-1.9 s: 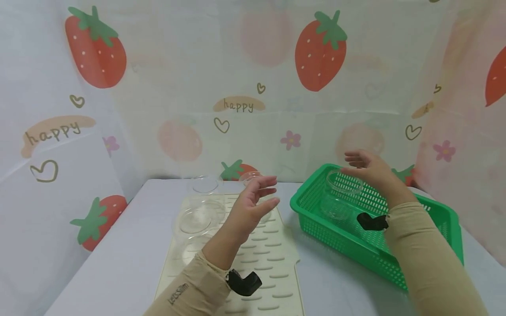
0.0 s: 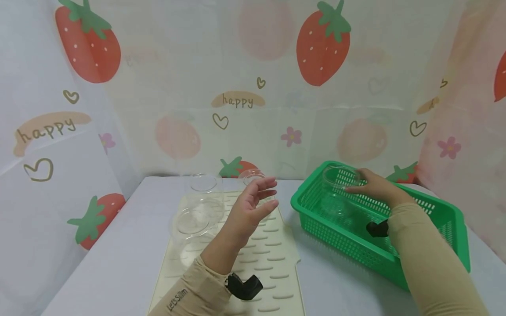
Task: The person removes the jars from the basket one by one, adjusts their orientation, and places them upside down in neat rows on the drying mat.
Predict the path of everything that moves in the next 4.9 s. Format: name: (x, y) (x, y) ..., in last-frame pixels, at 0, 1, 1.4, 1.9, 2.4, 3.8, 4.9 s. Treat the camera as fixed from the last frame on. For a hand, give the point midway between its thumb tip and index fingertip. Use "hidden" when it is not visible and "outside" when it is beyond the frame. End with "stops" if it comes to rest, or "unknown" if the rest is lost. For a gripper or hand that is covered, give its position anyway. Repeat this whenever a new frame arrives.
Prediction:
clear plastic jar: (338, 190) (340, 192) (340, 192) (339, 191) (338, 178) (308, 170) (305, 191)
left hand: (271, 189) (271, 189) (272, 190) (272, 190) (272, 190) (266, 198) (264, 209)
right hand: (340, 178) (332, 174) (331, 173) (330, 172) (331, 162) (308, 158) (314, 179)

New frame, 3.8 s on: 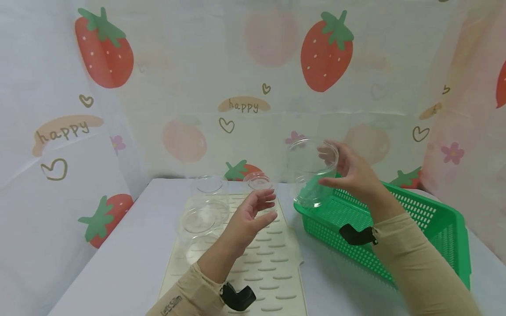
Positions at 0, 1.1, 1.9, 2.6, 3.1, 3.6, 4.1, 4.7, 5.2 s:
clear plastic jar: (312, 172) (309, 191) (297, 197) (290, 196) (286, 195) (281, 195) (280, 198) stops
left hand: (271, 199) (269, 210) (267, 209) (264, 205) (258, 200) stops
right hand: (312, 161) (317, 180) (310, 184) (307, 185) (307, 182) (307, 184) (287, 199) (276, 208) (273, 210)

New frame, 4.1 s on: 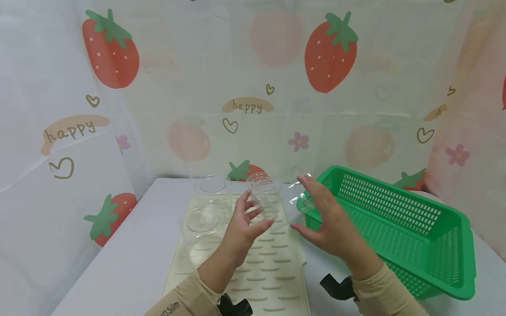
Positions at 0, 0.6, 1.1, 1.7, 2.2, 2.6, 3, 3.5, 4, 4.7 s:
clear plastic jar: (283, 197) (284, 200) (282, 201) (282, 200) (280, 200) (282, 197) (282, 196) (286, 200) (285, 203) (272, 226)
left hand: (258, 201) (258, 202) (259, 203) (260, 203) (256, 201) (254, 200) (254, 201) (254, 204) (253, 205) (249, 209)
right hand: (290, 199) (279, 208) (275, 210) (274, 211) (278, 206) (284, 202) (286, 199) (289, 196) (286, 194) (272, 206)

